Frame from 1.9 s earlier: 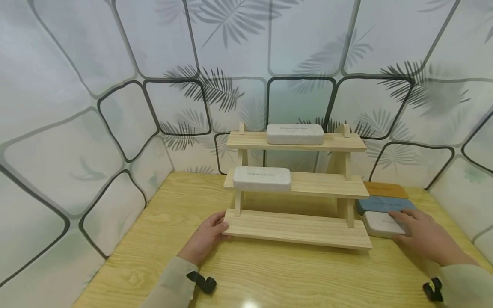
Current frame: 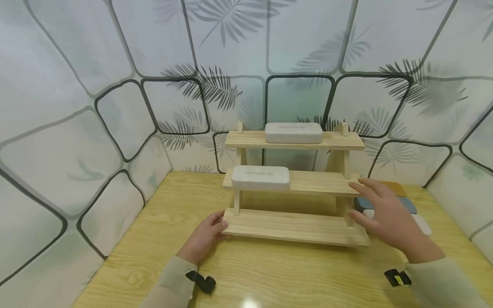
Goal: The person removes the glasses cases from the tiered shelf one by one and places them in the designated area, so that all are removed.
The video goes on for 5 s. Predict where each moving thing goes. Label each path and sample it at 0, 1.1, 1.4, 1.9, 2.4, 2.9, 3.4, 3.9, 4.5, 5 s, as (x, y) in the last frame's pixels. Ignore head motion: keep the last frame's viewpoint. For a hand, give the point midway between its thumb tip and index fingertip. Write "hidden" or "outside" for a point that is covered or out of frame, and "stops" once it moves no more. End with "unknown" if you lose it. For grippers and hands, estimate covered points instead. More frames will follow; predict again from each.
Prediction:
right hand: (347, 198) (304, 192) (293, 189) (280, 183) (268, 178) (261, 173) (255, 173) (256, 176) (256, 178) (257, 181)

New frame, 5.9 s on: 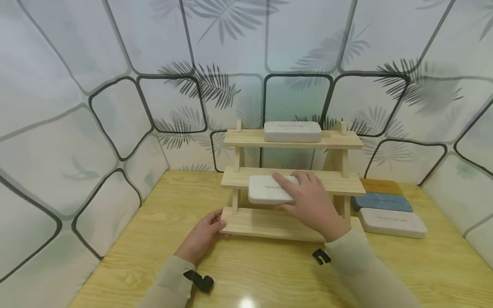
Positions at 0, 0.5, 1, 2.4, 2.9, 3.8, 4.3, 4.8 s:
white glasses case: (277, 189) (290, 188) (325, 200) (404, 233) (406, 236) (410, 242) (413, 245) (413, 253)
right hand: (274, 191) (287, 192) (320, 202) (396, 235) (394, 237) (394, 243) (394, 245) (391, 233)

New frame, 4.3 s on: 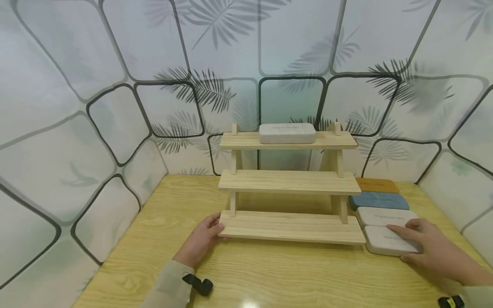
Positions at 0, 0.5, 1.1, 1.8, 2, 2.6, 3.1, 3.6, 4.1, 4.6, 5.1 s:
white glasses case: (397, 240) (424, 245) stops
right hand: (391, 243) (387, 231) (371, 210) (350, 191) (343, 186) (318, 167) (309, 147) (300, 133) (291, 131) (288, 135) (291, 138)

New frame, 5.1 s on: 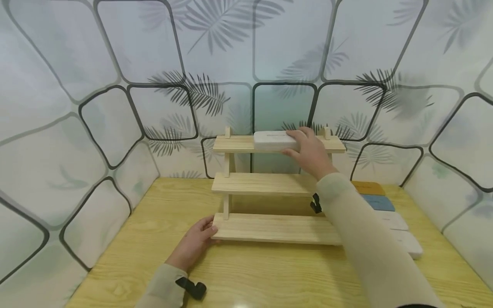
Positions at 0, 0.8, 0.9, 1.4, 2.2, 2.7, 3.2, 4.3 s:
white glasses case: (281, 141) (285, 149) (286, 151) (292, 161) (317, 193) (342, 205) (364, 223) (396, 267)
right hand: (284, 142) (290, 152) (291, 153) (297, 165) (324, 191) (346, 206) (367, 225) (399, 264)

